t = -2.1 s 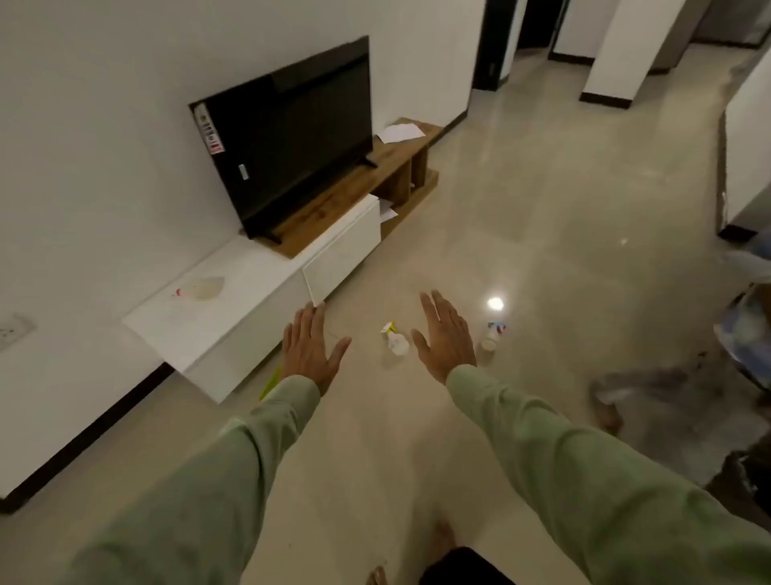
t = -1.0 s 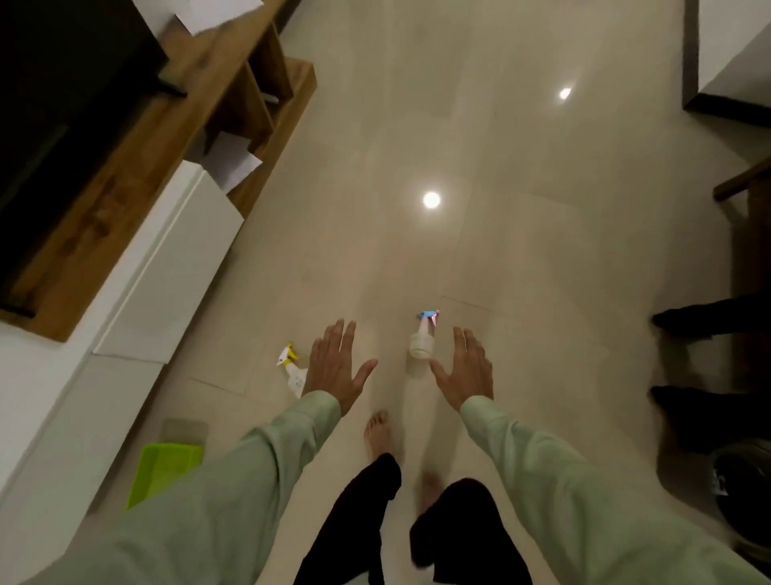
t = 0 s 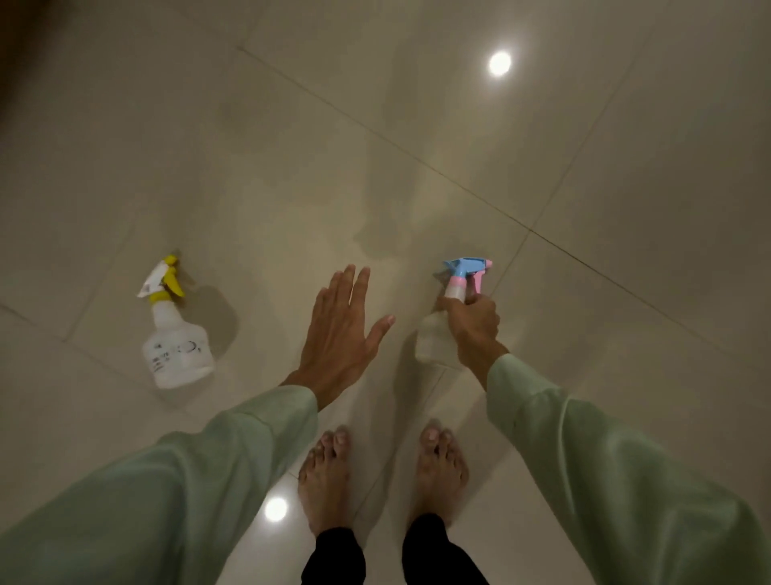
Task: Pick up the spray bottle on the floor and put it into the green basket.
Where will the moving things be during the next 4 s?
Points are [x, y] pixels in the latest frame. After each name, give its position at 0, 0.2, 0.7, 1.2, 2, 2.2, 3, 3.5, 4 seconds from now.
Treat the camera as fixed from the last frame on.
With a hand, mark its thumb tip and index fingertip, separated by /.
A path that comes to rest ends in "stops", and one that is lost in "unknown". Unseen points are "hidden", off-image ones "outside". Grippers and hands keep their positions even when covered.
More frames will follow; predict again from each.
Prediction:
spray bottle with blue and pink trigger: [448, 320] [436, 328] [155, 424] outside outside outside outside stops
spray bottle with yellow and white trigger: [173, 335] [173, 335] [173, 335] [173, 335] [173, 335] [173, 335] [173, 335] [171, 334] outside
left hand: [389, 312]/[362, 266] [356, 332]/[322, 282] outside outside outside outside outside outside outside
right hand: [443, 295]/[453, 295] [423, 317]/[435, 311] [31, 444]/[65, 381] outside outside outside outside [135, 343]/[168, 308] outside

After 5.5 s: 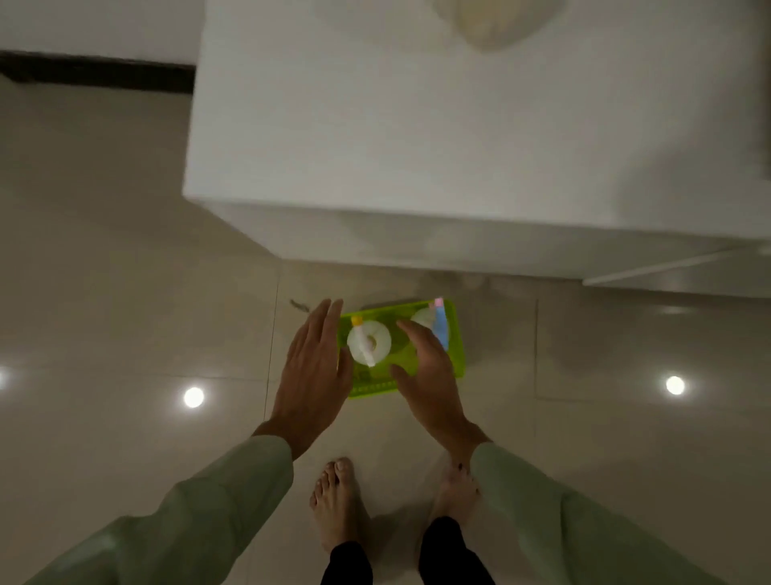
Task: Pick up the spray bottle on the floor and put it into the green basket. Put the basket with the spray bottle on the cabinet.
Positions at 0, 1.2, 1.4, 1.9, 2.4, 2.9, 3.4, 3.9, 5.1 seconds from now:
spray bottle with red collar and white trigger: [492, 18] outside outside [501, 399] [401, 375] [396, 370] [509, 81] stops
green plastic basket: [395, 349] [395, 349] [395, 349] [395, 349] [395, 349] [395, 349] [395, 349] [397, 350] [481, 127]
left hand: [344, 345]/[337, 300] outside [320, 13]/outside [355, 326]/[348, 271] [342, 360]/[341, 324] [349, 355]/[347, 321] [348, 355]/[335, 326] [335, 362]/[333, 343] [311, 84]/[330, 52]
right hand: [386, 348]/[400, 326] outside outside [434, 361]/[471, 334] [402, 365]/[414, 360] [403, 386]/[411, 356] [449, 358]/[473, 341] [464, 363]/[452, 345] [675, 169]/[650, 156]

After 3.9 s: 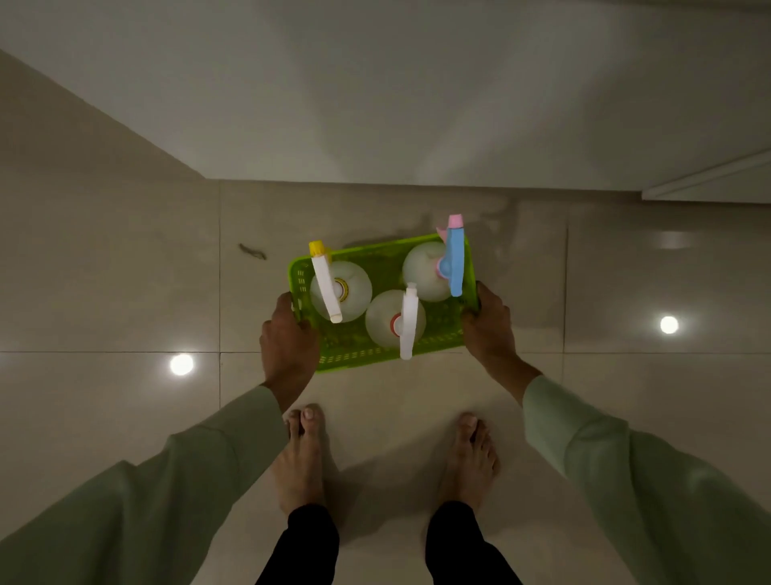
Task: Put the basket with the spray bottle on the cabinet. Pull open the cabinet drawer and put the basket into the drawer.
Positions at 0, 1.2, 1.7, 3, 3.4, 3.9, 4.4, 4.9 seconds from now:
green plastic basket: [385, 304] outside outside outside stops
white cabinet drawer: [422, 96] [422, 96] [422, 96] [422, 96] [430, 120] [664, 211] [508, 346] [477, 417]

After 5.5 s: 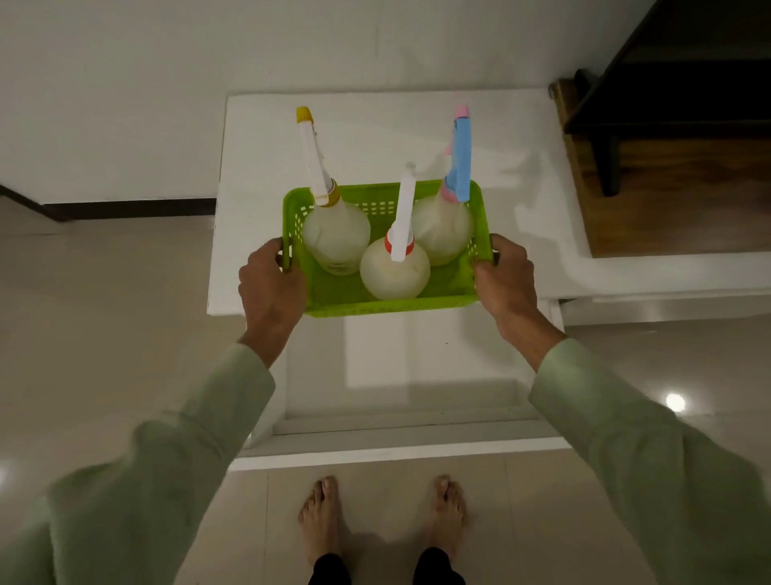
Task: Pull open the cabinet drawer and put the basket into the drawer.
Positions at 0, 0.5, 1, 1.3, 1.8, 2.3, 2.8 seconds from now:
green plastic basket: [387, 248] [425, 390] [409, 386] [407, 377] [403, 375] [414, 385] [414, 385]
white cabinet drawer: [404, 449] [404, 449] [404, 449] [404, 449] [404, 449] [408, 449] [405, 401]
left hand: [288, 266]/[291, 244] [330, 404]/[317, 362] [335, 402]/[330, 363] [346, 391]/[336, 365] [346, 390]/[334, 367] [386, 457]/[377, 430] [364, 420]/[372, 396]
right hand: [484, 271]/[469, 265] [525, 414]/[510, 366] [491, 406]/[475, 375] [480, 387]/[470, 371] [462, 376]/[458, 370] [438, 452]/[438, 425] [458, 411]/[445, 396]

